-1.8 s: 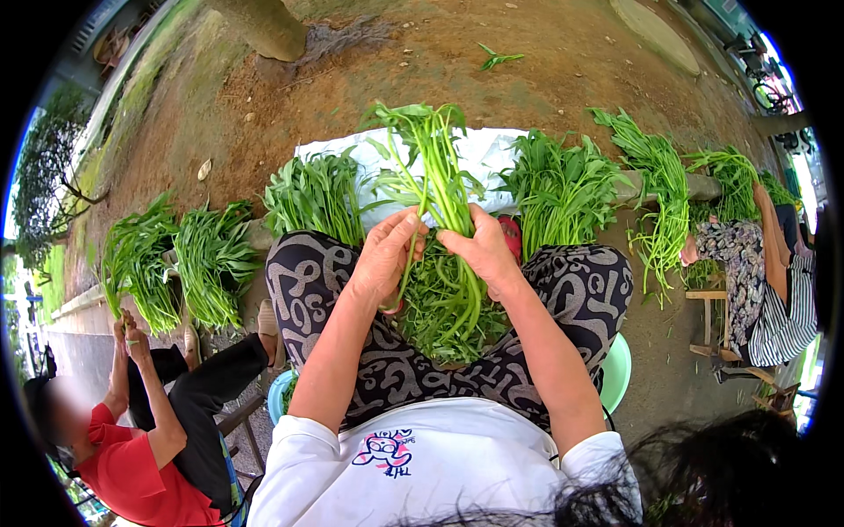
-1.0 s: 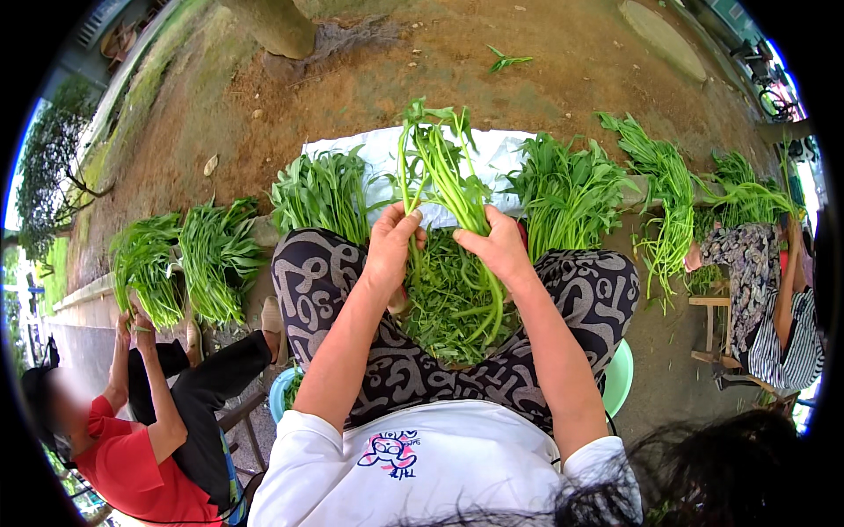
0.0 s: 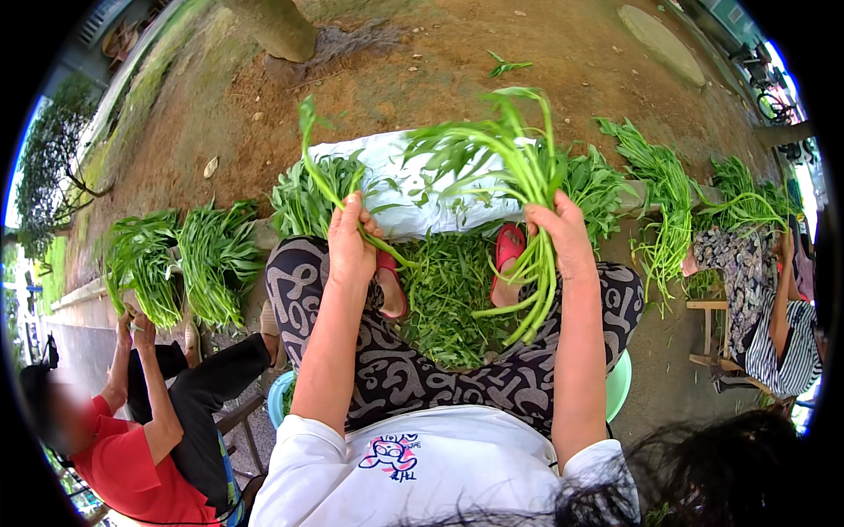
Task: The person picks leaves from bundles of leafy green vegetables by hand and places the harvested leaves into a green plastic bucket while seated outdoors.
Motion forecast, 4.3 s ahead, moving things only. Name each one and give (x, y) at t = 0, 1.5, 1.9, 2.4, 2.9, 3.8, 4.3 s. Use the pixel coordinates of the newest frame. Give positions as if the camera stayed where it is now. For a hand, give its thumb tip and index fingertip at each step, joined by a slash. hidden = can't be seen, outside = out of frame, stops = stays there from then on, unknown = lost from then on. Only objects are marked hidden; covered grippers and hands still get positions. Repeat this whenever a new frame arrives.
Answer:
bunch of leafy green stalks: (527, 191) (482, 207) (484, 209) (446, 208) (439, 212) (476, 209) (433, 218)
left hand: (354, 197)/(361, 193) (393, 209)/(405, 202) (363, 197)/(372, 189) (427, 213)/(431, 214) (426, 221)/(428, 216) (426, 222)/(425, 218) (438, 230)/(434, 222)
right hand: (529, 208)/(531, 201) (476, 239)/(476, 215) (480, 241)/(486, 226) (448, 258)/(454, 218) (458, 236)/(462, 220) (469, 230)/(479, 210) (442, 253)/(450, 236)

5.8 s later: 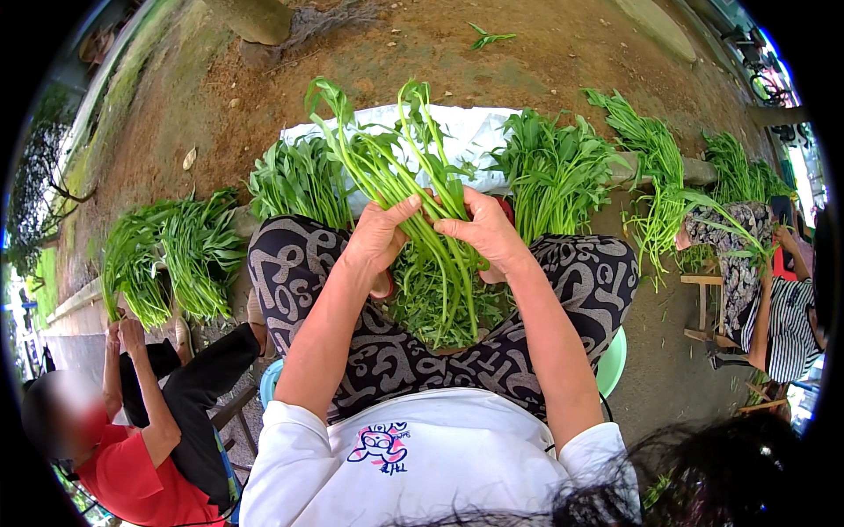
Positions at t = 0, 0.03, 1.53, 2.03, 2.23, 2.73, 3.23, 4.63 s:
bunch of leafy green stalks: (417, 198) (416, 198) (397, 207) (411, 199) (411, 193) (402, 197) (393, 202) (394, 198)
left hand: (417, 197)/(419, 183) (417, 196)/(418, 183) (402, 198)/(400, 186) (420, 204)/(418, 196) (427, 207)/(427, 197) (418, 203)/(419, 195) (409, 194)/(412, 194) (412, 199)/(410, 188)
right hand: (437, 225)/(434, 200) (438, 223)/(435, 199) (453, 197)/(451, 193) (453, 199)/(451, 189) (441, 208)/(442, 196) (459, 194)/(460, 188) (466, 195)/(468, 187) (466, 194)/(463, 187)

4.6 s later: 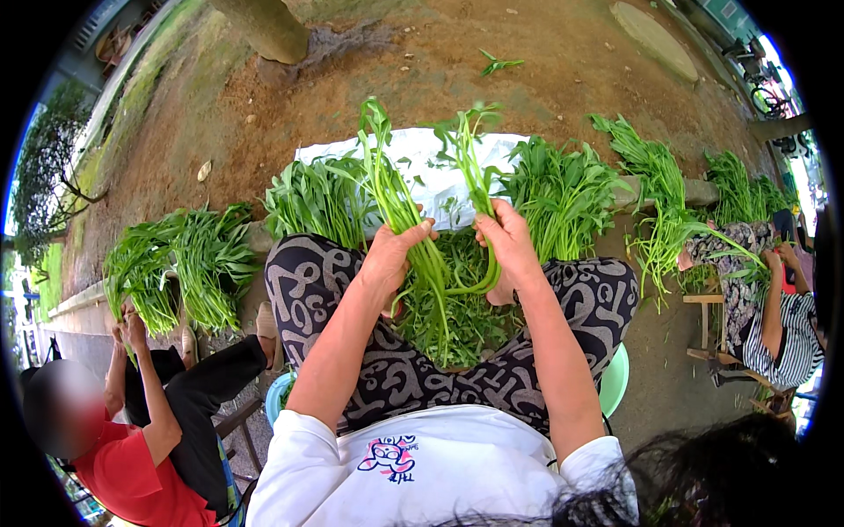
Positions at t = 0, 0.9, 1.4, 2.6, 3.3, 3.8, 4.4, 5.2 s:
bunch of leafy green stalks: (407, 221) (437, 225) (455, 226) (358, 142) (279, 235) (331, 240) (324, 234) hidden
left hand: (425, 222)/(423, 212) (417, 207)/(439, 214) (418, 215)/(429, 221) (359, 112)/(373, 114) (298, 213)/(297, 223) (375, 248)/(365, 254) (344, 253)/(333, 252) (317, 213)/(311, 222)
right hand: (476, 219)/(473, 212) (430, 259)/(425, 236) (449, 244)/(442, 229) (500, 197)/(504, 175) (488, 209)/(484, 193) (477, 216)/(473, 200) (465, 217)/(459, 199) (423, 220)/(419, 205)

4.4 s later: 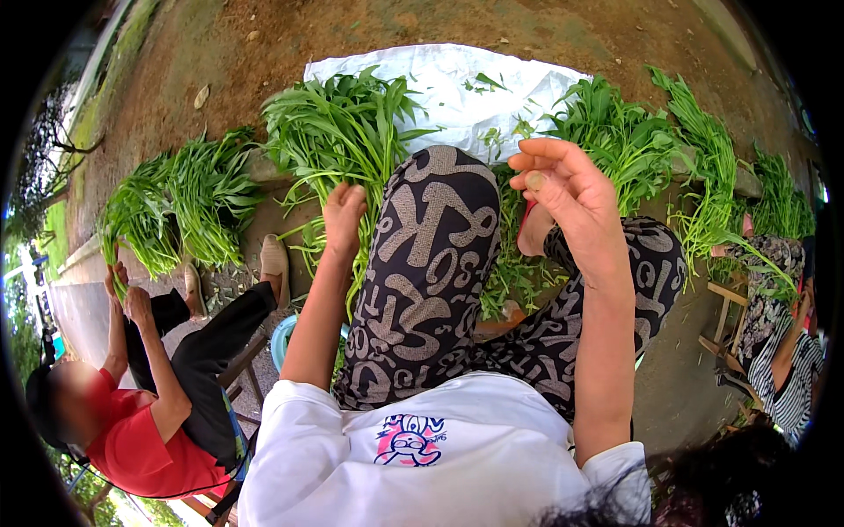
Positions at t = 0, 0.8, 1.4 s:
left hand: (362, 185)/(348, 181) (330, 136)/(323, 145) (422, 84)/(426, 82)
right hand: (534, 177)/(526, 148) (478, 175)/(470, 150) (420, 173)/(425, 165)

